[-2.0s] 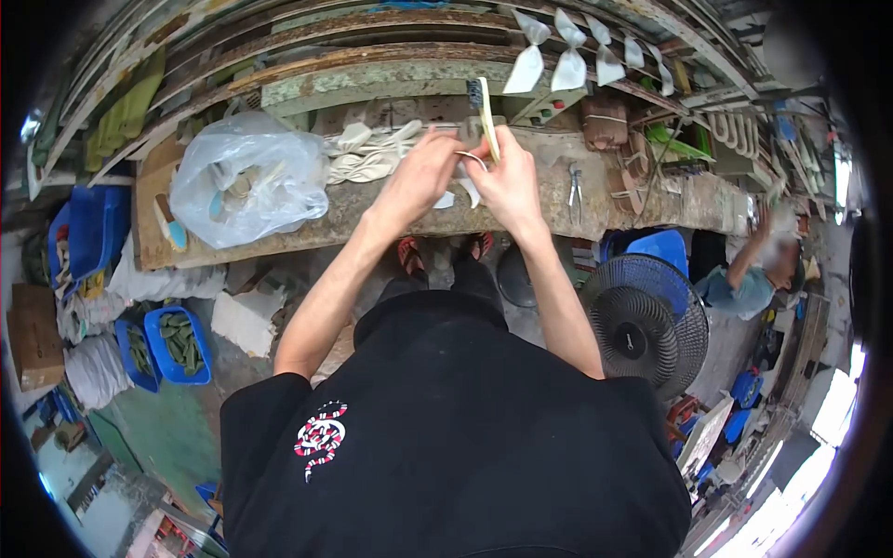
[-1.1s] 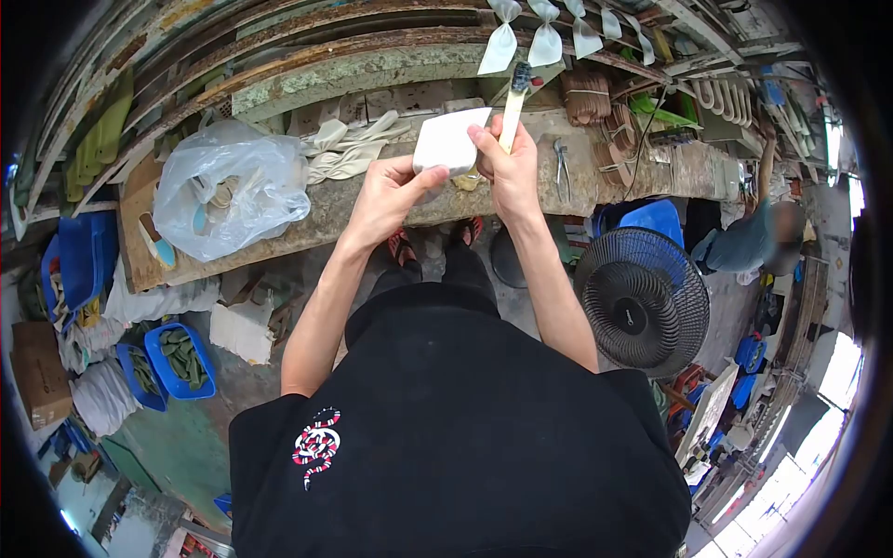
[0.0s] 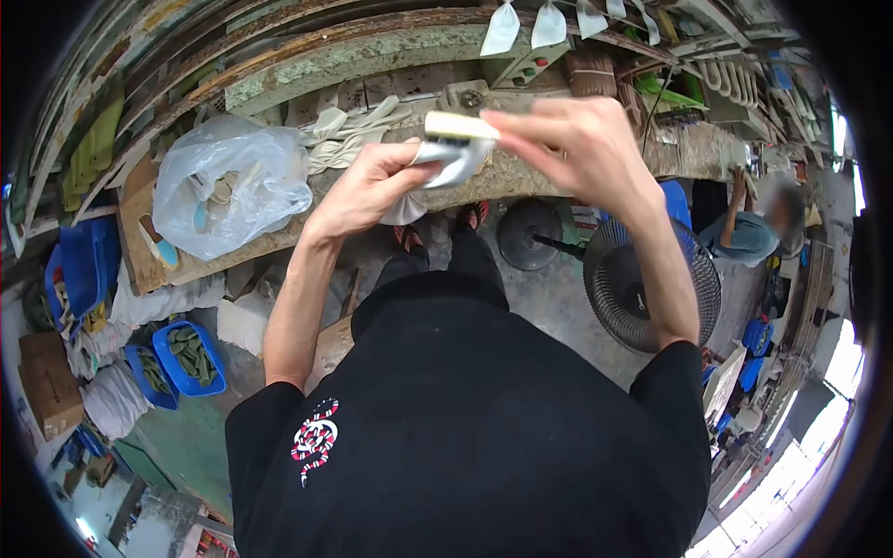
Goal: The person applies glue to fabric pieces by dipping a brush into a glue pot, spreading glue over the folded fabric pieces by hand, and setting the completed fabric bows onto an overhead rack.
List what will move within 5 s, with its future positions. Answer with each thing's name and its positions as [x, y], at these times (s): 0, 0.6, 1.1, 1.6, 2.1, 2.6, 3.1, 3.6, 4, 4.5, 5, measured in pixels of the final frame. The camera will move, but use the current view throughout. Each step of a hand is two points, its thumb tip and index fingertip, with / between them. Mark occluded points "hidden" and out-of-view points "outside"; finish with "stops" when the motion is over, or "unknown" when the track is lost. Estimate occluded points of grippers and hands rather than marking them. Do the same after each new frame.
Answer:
pale-handled glue brush: [488, 134] [510, 81] [535, 88] [527, 102] [487, 117] [498, 120] [517, 91] [567, 82] [497, 107] [583, 153] [586, 148]
white fabric bow: [435, 173] [421, 160] [394, 157] [391, 163] [381, 153] [378, 159] [416, 160] [389, 149] [420, 125] [440, 8] [440, 8]
left hand: [426, 169]/[448, 152] [413, 161]/[439, 143] [386, 154]/[405, 134] [383, 150]/[397, 122] [367, 132]/[393, 104] [365, 144]/[383, 118] [417, 161]/[438, 140] [379, 137]/[396, 112] [429, 95]/[439, 83] outside [376, 159]/[371, 143]
right hand: [509, 138]/[497, 119] [524, 93]/[516, 72] [546, 107]/[538, 86] [541, 125]/[538, 96] [500, 142]/[503, 108] [514, 141]/[512, 113] [535, 112]/[530, 82] [568, 107]/[567, 82] [511, 131]/[512, 117] [590, 160]/[582, 155] [591, 156]/[579, 165]

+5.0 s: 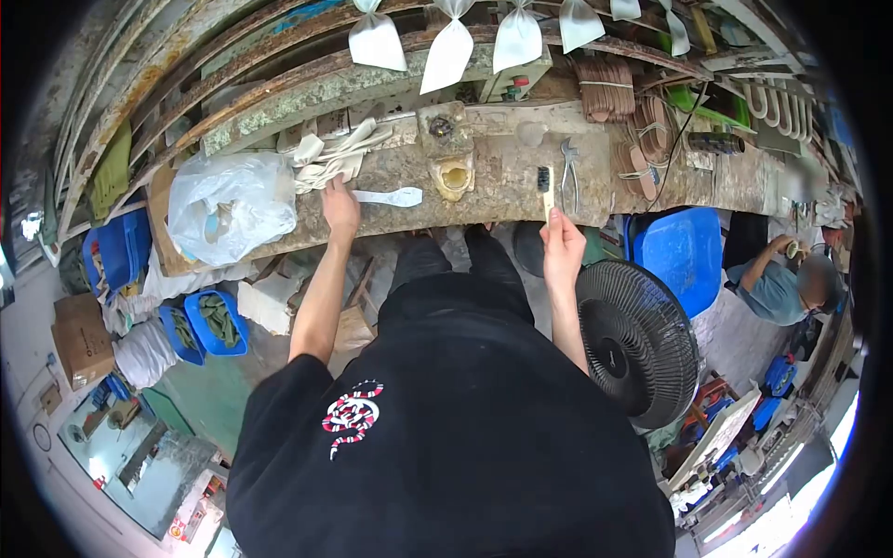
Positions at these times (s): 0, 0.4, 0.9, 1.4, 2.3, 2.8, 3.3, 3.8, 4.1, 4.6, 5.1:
pale-handled glue brush: [550, 199] [510, 237] [339, 192] [402, 217] [455, 191] [441, 209] [440, 217] [455, 212] [435, 224] [398, 282] [386, 249]
white fabric bow: [328, 170] [312, 174] [320, 274] [338, 292] [320, 271] [306, 264] [311, 260] [377, 252] [358, 289] [341, 292] [339, 291]
left hand: [347, 190]/[342, 174] [310, 183]/[307, 177] [313, 233]/[333, 224] [331, 253]/[358, 260] [329, 257]/[335, 248] [314, 248]/[325, 238] [318, 247]/[330, 249] [391, 249]/[397, 238] [362, 248]/[378, 255] [358, 287]/[372, 284] [349, 284]/[366, 274]
right hand: [554, 212]/[539, 220] [511, 250]/[502, 242] [319, 226]/[338, 219] [381, 217]/[383, 223] [457, 199]/[470, 196] [449, 218]/[453, 220] [445, 216]/[434, 226] [410, 225]/[435, 221] [406, 239]/[425, 235] [414, 299]/[401, 276] [403, 265]/[393, 235]

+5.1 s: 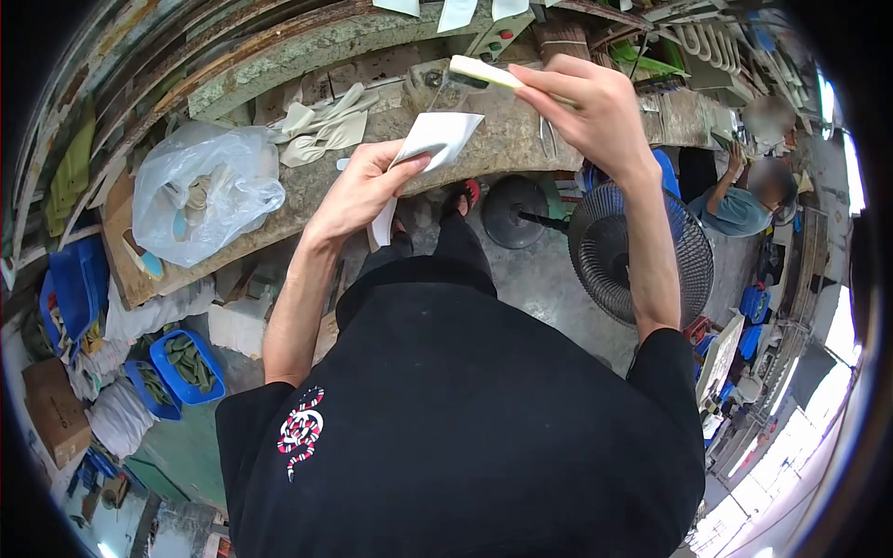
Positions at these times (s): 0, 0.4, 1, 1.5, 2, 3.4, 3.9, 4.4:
pale-handled glue brush: [505, 80] [480, 101] [526, 78] [523, 57] [523, 79] [456, 106] [521, 97] [484, 67]
white fabric bow: [419, 165] [401, 169] [393, 159] [397, 142] [387, 164] [380, 184] [348, 148] [374, 114]
left hand: [423, 163]/[437, 156] [408, 154]/[421, 157] [391, 145]/[404, 150] [398, 142]/[408, 146] [369, 129]/[391, 120] [365, 144]/[388, 136] [314, 111]/[328, 91] [366, 159]/[385, 150]
right hand: [525, 91]/[513, 66] [502, 112]/[489, 92] [539, 98]/[540, 74] [538, 74]/[539, 57] [533, 103]/[534, 82] [477, 129]/[474, 107] [537, 105]/[498, 113] [438, 91]/[461, 90]

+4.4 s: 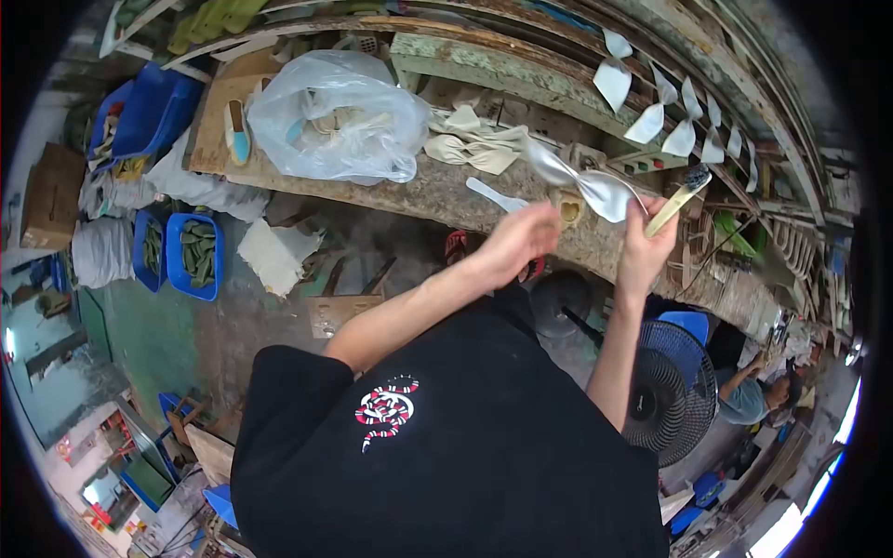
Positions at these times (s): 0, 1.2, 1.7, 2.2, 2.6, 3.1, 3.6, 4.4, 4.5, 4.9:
pale-handled glue brush: [673, 205] [652, 202] [629, 197] [625, 200] [662, 219] [663, 227] [661, 206] [643, 208] [678, 214] [654, 196]
white fabric bow: [580, 180] [592, 176] [590, 183] [583, 185] [596, 195] [607, 202] [597, 194] [602, 183] [604, 184] [607, 204]
left hand: [543, 205]/[556, 207] [586, 167]/[589, 178] [585, 176]/[599, 180] [584, 176]/[594, 179] [594, 178]/[604, 167] [606, 204]/[611, 184] [595, 188]/[607, 183] [603, 176]/[608, 158] [600, 183]/[604, 164] [609, 202]/[614, 181]
right hand: [634, 199]/[648, 209] [613, 196]/[631, 205] [638, 219]/[642, 199] [631, 223]/[637, 202] [653, 238]/[662, 221] [667, 244]/[675, 223] [665, 229]/[668, 209] [649, 230]/[654, 213] [680, 235]/[685, 216] [660, 213]/[659, 194]

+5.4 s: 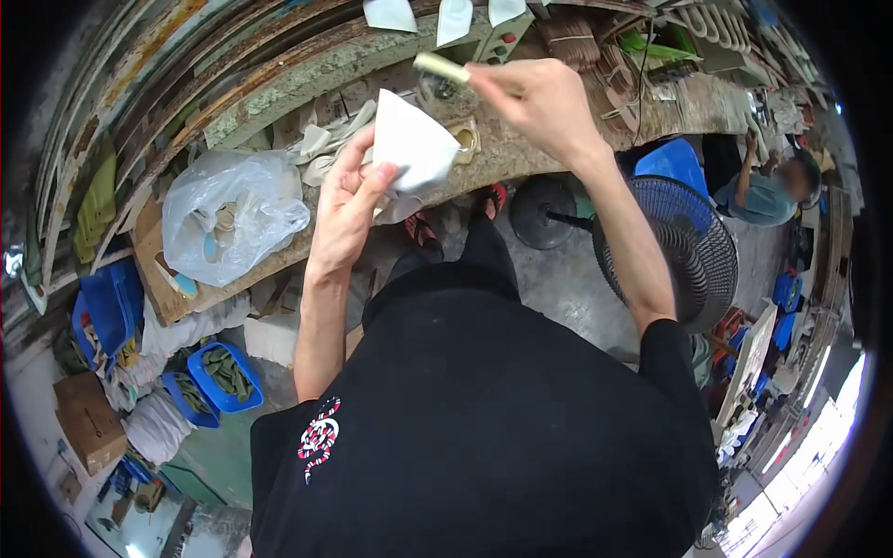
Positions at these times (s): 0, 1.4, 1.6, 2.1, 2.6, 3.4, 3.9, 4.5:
pale-handled glue brush: [463, 77] [532, 157] [520, 156] [437, 122] [473, 151] [465, 157] [452, 176] [452, 135]
white fabric bow: [410, 151] [327, 40] stops
white fabric bow: hidden [341, 157] [341, 166] [399, 178] [381, 211] [382, 218] [370, 211] [411, 191]
left hand: [387, 163]/[387, 123] [363, 151]/[355, 143] [354, 164]/[350, 159] [370, 169]/[383, 168] [368, 197]/[376, 187] [381, 195]/[383, 194] [370, 177]/[372, 175] [415, 177]/[423, 170]
right hand: [478, 86]/[476, 74] [541, 165]/[531, 162] [527, 168]/[518, 166] [406, 148]/[421, 144] [482, 162]/[490, 164] [475, 169]/[476, 167] [461, 176]/[460, 186] [475, 142]/[457, 125]

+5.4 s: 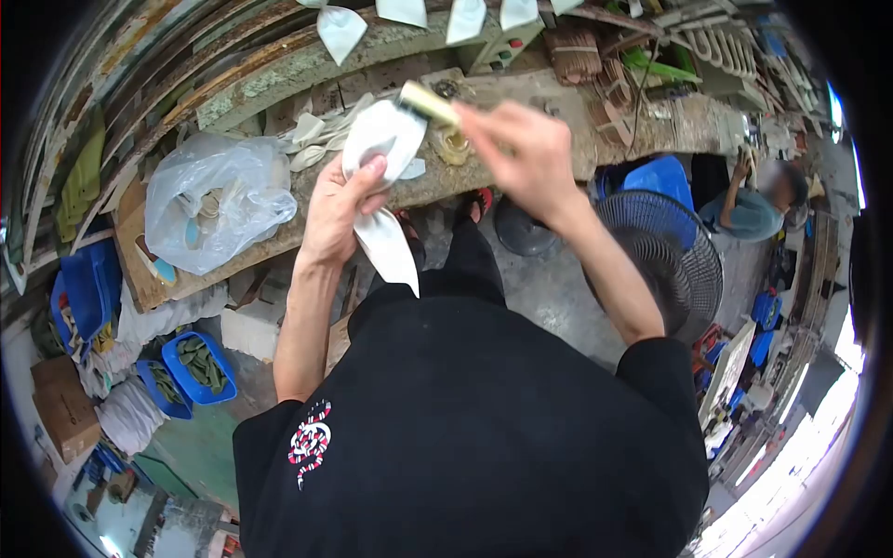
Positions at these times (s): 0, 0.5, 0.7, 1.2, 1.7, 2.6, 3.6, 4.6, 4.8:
pale-handled glue brush: [449, 113] [512, 79] [480, 85] [506, 71] [503, 101] [455, 101] [469, 100] [462, 91] [426, 119]
white fabric bow: [380, 188] [394, 183] [405, 164] [388, 178] [345, 158] [352, 148] [399, 126] [382, 140] [387, 140]
left hand: [377, 161]/[385, 154] [392, 175]/[403, 168] [403, 173]/[413, 158] [379, 155]/[391, 140] [314, 116]/[331, 83] [334, 144]/[357, 131] [380, 120]/[395, 125] [359, 133]/[379, 131] [372, 136]/[391, 132]
right hand: [471, 129]/[458, 109] [528, 99]/[520, 79] [499, 103]/[490, 87] [521, 93]/[516, 77] [504, 115]/[499, 104] [415, 133]/[438, 125] [433, 113]/[448, 110] [469, 111]/[459, 114] [449, 135]/[441, 108]

